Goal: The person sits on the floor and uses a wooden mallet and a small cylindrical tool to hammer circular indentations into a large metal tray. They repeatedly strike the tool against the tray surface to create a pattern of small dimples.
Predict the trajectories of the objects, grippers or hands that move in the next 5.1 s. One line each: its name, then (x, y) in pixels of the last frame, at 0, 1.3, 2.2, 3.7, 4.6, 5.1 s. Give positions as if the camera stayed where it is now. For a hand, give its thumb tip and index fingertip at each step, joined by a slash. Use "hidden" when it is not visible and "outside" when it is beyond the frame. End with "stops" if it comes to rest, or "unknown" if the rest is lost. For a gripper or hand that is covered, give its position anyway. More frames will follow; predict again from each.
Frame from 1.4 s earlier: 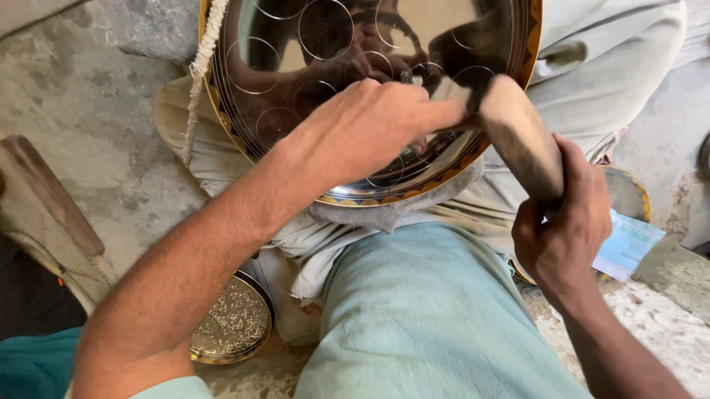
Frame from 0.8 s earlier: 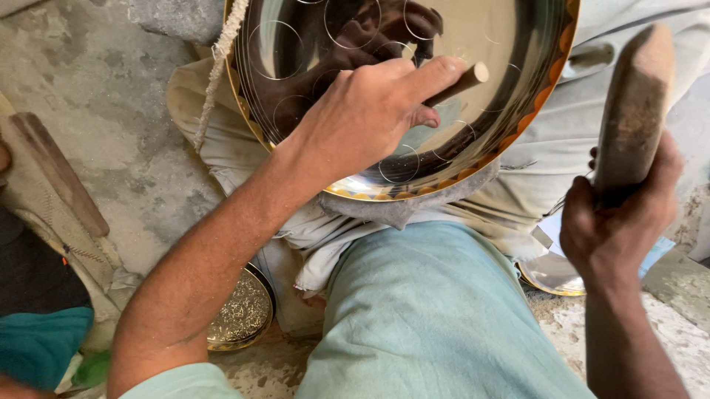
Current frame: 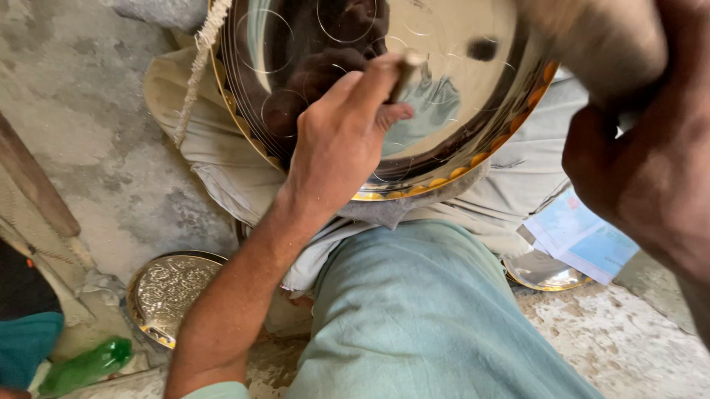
wooden mallet: (599, 50) (444, 33) (621, 102) (634, 110) (622, 78) outside
small cylindrical chisel: (405, 78) (366, 95) (470, 79) (478, 70) (453, 65) (328, 97)
left hand: (415, 106)/(408, 58) (402, 98)/(372, 95) (440, 103)/(462, 69) (437, 77)/(471, 52) (424, 82)/(450, 42) (368, 89)/(341, 90)
right hand: (609, 105)/(617, 15) (616, 84)/outside (612, 171)/(625, 116) (581, 175)/(613, 141) (603, 156)/(638, 102) (644, 70)/outside

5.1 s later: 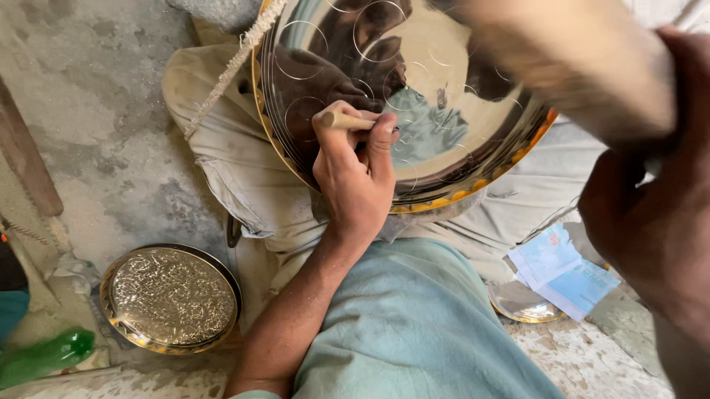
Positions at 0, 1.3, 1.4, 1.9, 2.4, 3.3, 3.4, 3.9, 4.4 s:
wooden mallet: (582, 67) (580, 123) (637, 141) (574, 158) (535, 77) (507, 103) (593, 120) (622, 195) (536, 108)
small cylindrical chisel: (353, 122) (466, 97) (455, 71) (488, 130) (414, 83) (390, 113) (350, 71) (470, 118) (458, 102)
left hand: (391, 120)/(365, 118) (449, 116)/(458, 77) (446, 109)/(461, 51) (444, 118)/(480, 105) (425, 114)/(406, 80) (406, 119)/(386, 104) (398, 95)/(374, 86) (426, 124)/(460, 102) (416, 115)/(448, 95)
right hand: (636, 138)/(661, 45) (611, 196)/(636, 143) (595, 201)/(642, 159) (590, 217)/(606, 177) (608, 144)/(616, 84) (611, 168)/(624, 111) (611, 191)/(641, 142) (554, 224)/(615, 189) (591, 175)/(614, 128)

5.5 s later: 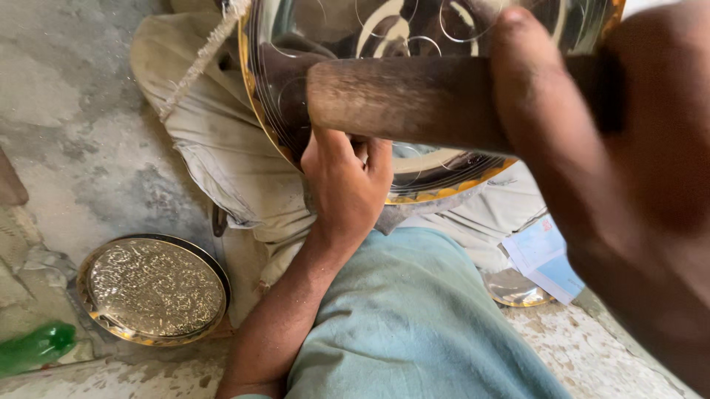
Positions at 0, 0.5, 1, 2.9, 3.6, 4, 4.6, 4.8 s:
wooden mallet: (466, 102) (583, 68) (575, 54) (594, 119) stops
small cylindrical chisel: hidden (181, 51) outside (58, 75) outside outside outside outside
large gold-rimmed metal tray: (427, 50) (410, 45) (382, 34) (390, 61) stops
left hand: (383, 132)/(363, 130) (209, 76)/(168, 26) (242, 21)/(221, 26) (143, 47)/(84, 30) outside outside outside outside
right hand: (565, 155)/(586, 79) (490, 151)/(532, 110) (479, 133)/(515, 92) outside (560, 42)/(563, 36) outside outside outside

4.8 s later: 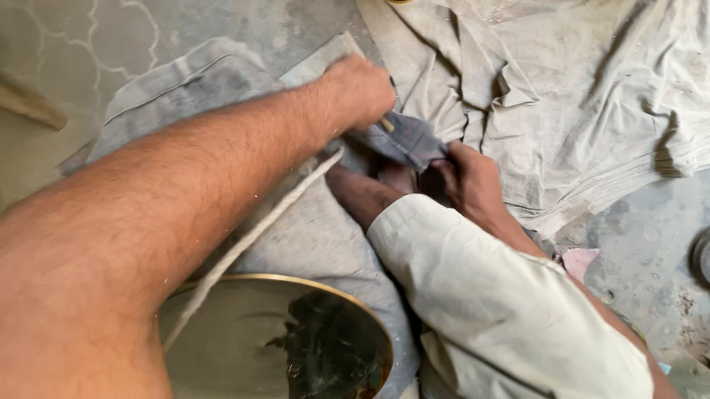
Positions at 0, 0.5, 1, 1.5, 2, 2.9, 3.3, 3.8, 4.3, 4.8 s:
small cylindrical chisel: (384, 123) (427, 90) (437, 67) (432, 37) (452, 33) (391, 67) (162, 282) outside (124, 379) (147, 385)
large gold-rimmed metal tray: (272, 349) (272, 349) (272, 349) (272, 349) (272, 349) (272, 349) (272, 349) (272, 349) (244, 351) (245, 348)
white rope piece: (246, 242) (246, 242) (246, 242) (246, 242) (246, 242) (246, 242) (246, 242) (246, 242) (246, 242) (204, 288)
small dark gray cloth: (408, 140) (462, 106) (460, 116) (449, 92) (516, 52) (376, 135) stops
left hand: (378, 124)/(385, 106) (415, 104)/(436, 92) (455, 96)/(451, 61) (468, 62)/(468, 37) (476, 55)/(467, 36) (385, 55)/(404, 57) (174, 262)/(171, 232) (94, 376)/(90, 360) (127, 364)/(119, 345) (148, 366)/(141, 355)
right hand: (402, 126)/(419, 120) (465, 111)/(483, 93) (529, 55)/(521, 57) (437, 83)/(473, 31) (526, 33)/(519, 4) (523, 203)/(515, 196) (659, 280)/(647, 270) (448, 316)/(443, 289) (158, 278)/(142, 210) (219, 247)/(244, 230)

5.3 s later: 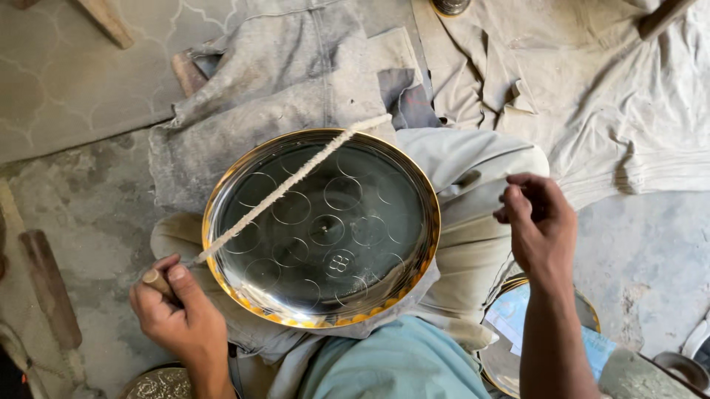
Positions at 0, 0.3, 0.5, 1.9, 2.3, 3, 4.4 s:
wooden mallet: hidden hidden hidden (551, 215) (455, 173) (474, 193) (436, 199)
small cylindrical chisel: (162, 286) (162, 311) (153, 350) (357, 201) (361, 203) (371, 215) (351, 224)
left hand: (179, 265)/(181, 270) (185, 289)/(179, 290) (174, 329)/(165, 328) (366, 228)/(350, 201) (365, 231)/(353, 200) (371, 241)/(362, 213) (360, 242)/(346, 211)
right hand: (520, 183)/(519, 175) (520, 157)/(526, 156) (437, 192)/(448, 189) (530, 247)/(559, 214) (496, 203)/(510, 178) (523, 229)/(533, 212) (491, 250)/(501, 219)

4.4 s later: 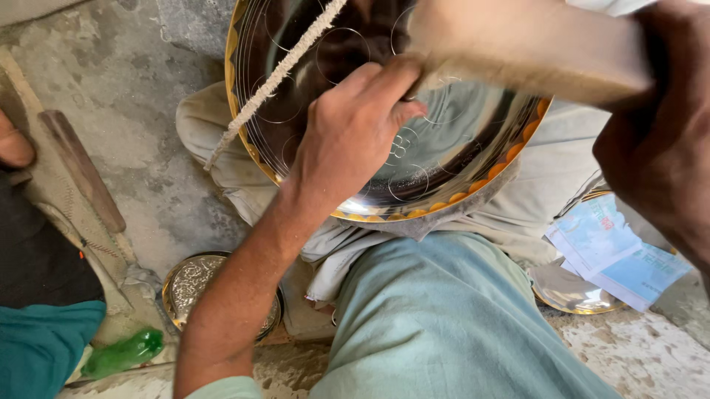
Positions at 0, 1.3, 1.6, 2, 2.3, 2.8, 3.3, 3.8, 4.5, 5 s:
wooden mallet: (544, 50) (610, 121) (617, 201) (658, 125) (674, 121) (568, 29) (375, 81) (577, 77) (638, 130) (564, 50)
small cylindrical chisel: (422, 80) (486, 104) (492, 154) (417, 67) (441, 73) (382, 76) (409, 82) (437, 88) (403, 66) (424, 81)
left hand: (431, 108)/(418, 56) (432, 110)/(450, 105) (442, 131)/(458, 128) (428, 113)/(409, 65) (424, 105)/(426, 67) (407, 107)/(380, 77) (382, 118)/(359, 116) (415, 118)/(420, 90) (414, 109)/(396, 48) (410, 113)/(413, 74)
right hand: (606, 128)/(640, 79) (588, 195)/(626, 157) (556, 212)/(610, 202) (594, 187)/(642, 162) (611, 152)/(648, 114) (614, 110)/(647, 59) (595, 111)/(617, 63) (620, 146)/(648, 102) (579, 201)/(625, 176) (625, 103)/(640, 77)

